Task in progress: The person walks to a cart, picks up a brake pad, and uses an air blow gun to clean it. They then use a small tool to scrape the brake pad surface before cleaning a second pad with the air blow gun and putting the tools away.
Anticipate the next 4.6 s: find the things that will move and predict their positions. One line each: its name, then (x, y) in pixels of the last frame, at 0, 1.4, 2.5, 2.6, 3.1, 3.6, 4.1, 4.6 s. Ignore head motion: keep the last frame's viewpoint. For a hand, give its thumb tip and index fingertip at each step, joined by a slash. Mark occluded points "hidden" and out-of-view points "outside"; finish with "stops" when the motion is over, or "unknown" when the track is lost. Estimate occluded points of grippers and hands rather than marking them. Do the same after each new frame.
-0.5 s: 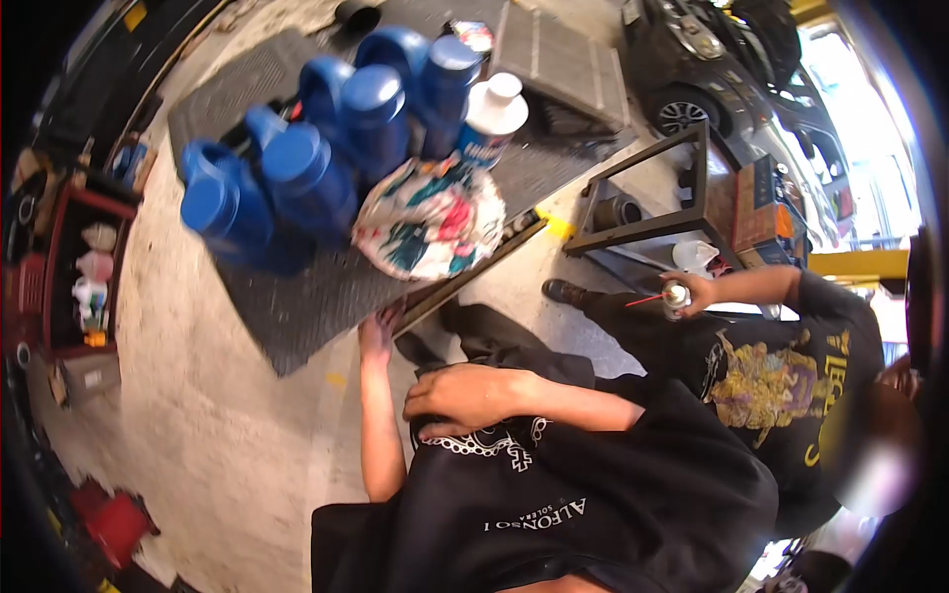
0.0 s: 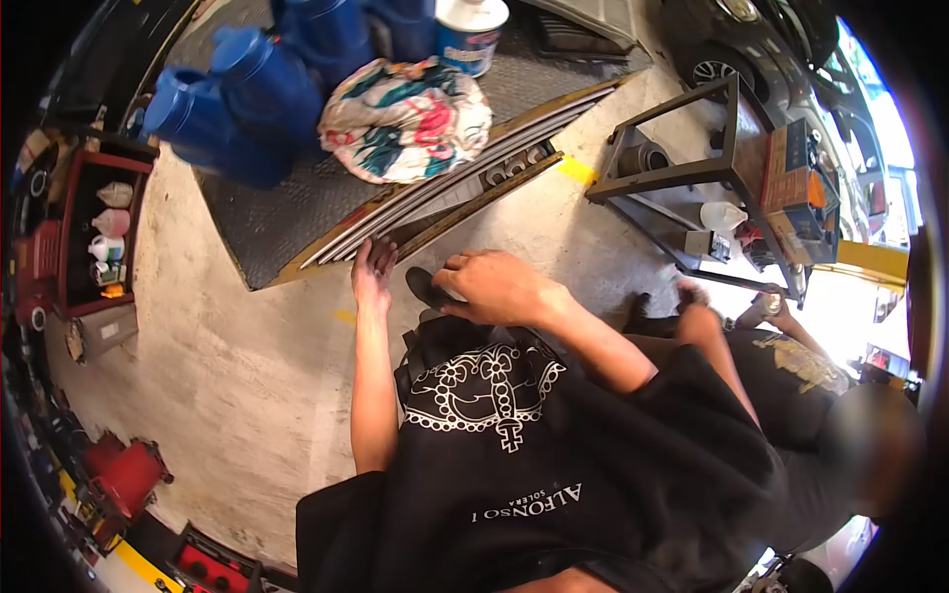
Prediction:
yellow-fronted tool chest drawer: (467, 205) (479, 223) (475, 180) (476, 179) hidden hidden hidden hidden
left hand: (368, 241)/(379, 237) (466, 291)/(456, 291) (407, 201)/(411, 201) (400, 195)/(405, 196) (570, 124)/(561, 127) (595, 145)/(587, 148) (608, 166)/(601, 171) (696, 230)/(691, 230)
right hand: (452, 309)/(450, 283) (608, 254)/(605, 245) (578, 218)/(578, 212) (578, 222)/(578, 217) (670, 196)/(667, 196) (721, 257)/(718, 263) (751, 303)/(743, 306) (843, 382)/(848, 392)

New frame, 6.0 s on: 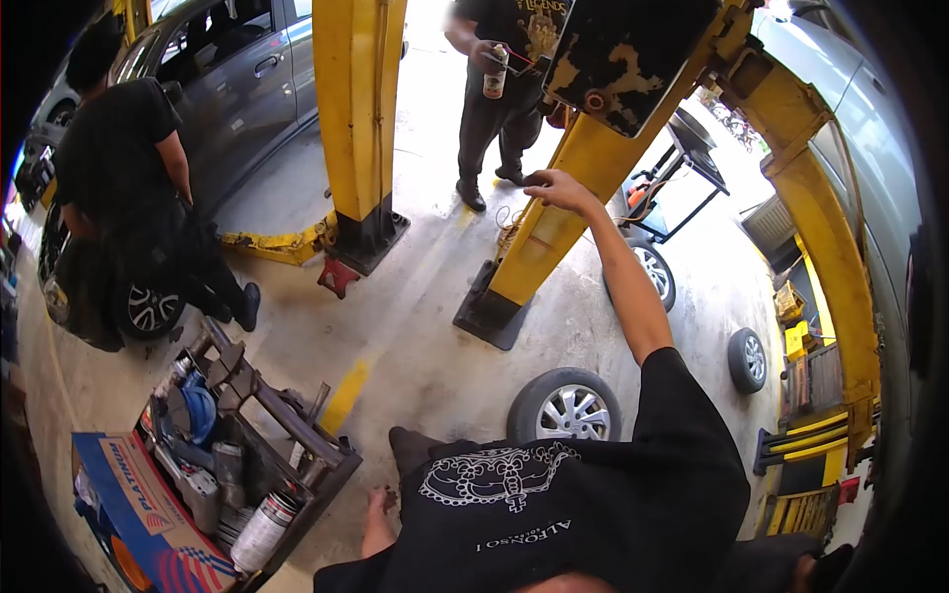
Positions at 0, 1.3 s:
left hand: (385, 485)/(389, 484) (515, 407)/(520, 359)
right hand: (525, 190)/(525, 183) (513, 385)/(514, 385)

